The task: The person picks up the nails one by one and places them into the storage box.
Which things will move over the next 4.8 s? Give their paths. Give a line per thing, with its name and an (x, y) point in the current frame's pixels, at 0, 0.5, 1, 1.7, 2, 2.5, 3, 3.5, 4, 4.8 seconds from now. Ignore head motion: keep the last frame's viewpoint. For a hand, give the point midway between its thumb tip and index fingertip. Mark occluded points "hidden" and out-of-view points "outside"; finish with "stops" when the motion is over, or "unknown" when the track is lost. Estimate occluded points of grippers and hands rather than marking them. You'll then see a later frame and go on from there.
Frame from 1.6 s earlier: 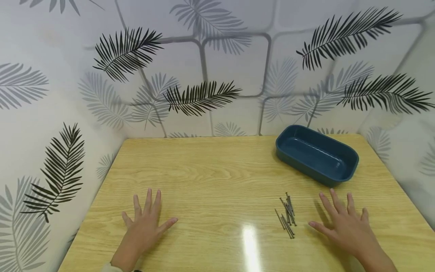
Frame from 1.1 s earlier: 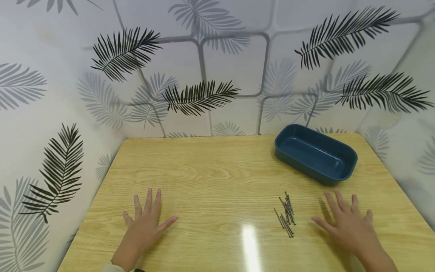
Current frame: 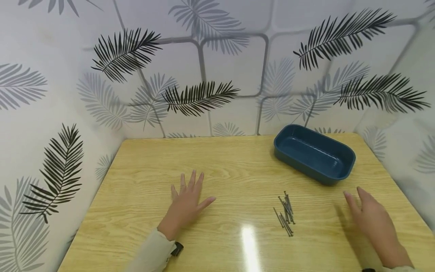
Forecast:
blue plastic storage box: (314, 154) (314, 154) (314, 154) (314, 154) (314, 154) (312, 154) (310, 154) (300, 155) (283, 156) (257, 157)
left hand: (210, 182) (228, 172) (246, 155) (262, 142) (270, 139) (275, 139) (273, 140) (265, 142) (249, 146) (226, 152)
right hand: (343, 186) (348, 175) (349, 159) (349, 147) (348, 145) (343, 148) (341, 149) (331, 147) (313, 146) (286, 143)

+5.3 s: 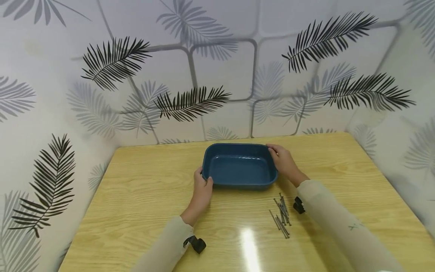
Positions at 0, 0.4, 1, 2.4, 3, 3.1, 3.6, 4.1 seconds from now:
blue plastic storage box: (240, 165) (231, 172) (228, 181) (230, 205) (231, 210) stops
left hand: (209, 168) (201, 178) (196, 189) (194, 211) (192, 207) (192, 202) (189, 188) (192, 193)
right hand: (265, 146) (256, 149) (253, 156) (256, 174) (257, 178) (257, 177) (275, 176) (284, 196)

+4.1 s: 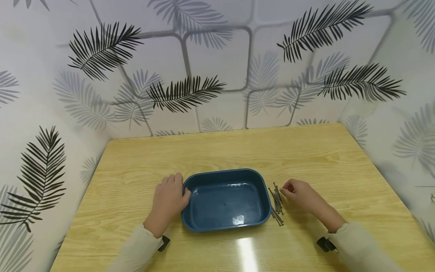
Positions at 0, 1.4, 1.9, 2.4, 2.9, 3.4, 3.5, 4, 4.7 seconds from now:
metal nail: hidden (275, 188) (280, 184) (279, 177) (268, 174) (253, 179) (249, 180) (235, 183) (234, 185)
right hand: (278, 186) (274, 189) (277, 183) (275, 177) (266, 174) (253, 177) (250, 178) (236, 180) (233, 181)

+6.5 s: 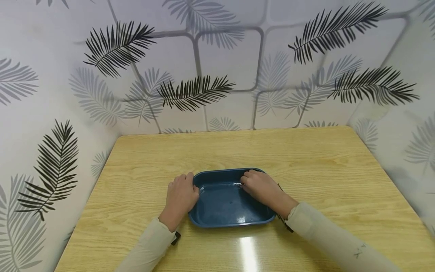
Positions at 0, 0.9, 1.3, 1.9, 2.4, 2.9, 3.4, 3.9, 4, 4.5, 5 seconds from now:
metal nail: hidden hidden hidden hidden hidden (281, 192) (281, 187) (280, 176) (278, 174) (258, 178) (250, 185)
right hand: (241, 181) (269, 173) (283, 179) (282, 186) (279, 186) (281, 192) (279, 186) (278, 176) (275, 175) (259, 178) (251, 181)

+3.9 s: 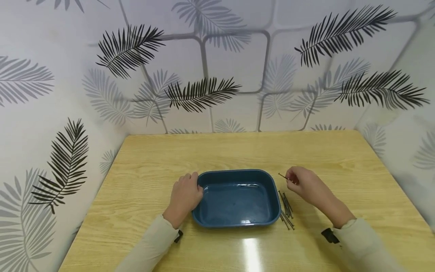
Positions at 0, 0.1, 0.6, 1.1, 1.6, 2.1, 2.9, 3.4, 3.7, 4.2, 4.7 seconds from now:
metal nail: (285, 178) (282, 176) (262, 179) (254, 186) (249, 187) stops
right hand: (283, 178) (280, 177) (264, 179) (255, 182) (250, 184) (249, 183) (249, 182) (246, 183) (253, 179) (283, 174) (292, 187)

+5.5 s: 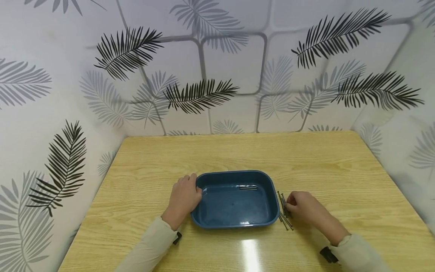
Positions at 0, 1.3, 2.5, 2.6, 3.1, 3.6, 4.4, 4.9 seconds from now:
metal nail: (285, 201) (286, 201) (284, 184) (282, 182) (267, 187) (251, 194) (247, 192) (246, 191)
right hand: (283, 200) (284, 197) (283, 183) (283, 182) (267, 185) (252, 191) (247, 186) (247, 186)

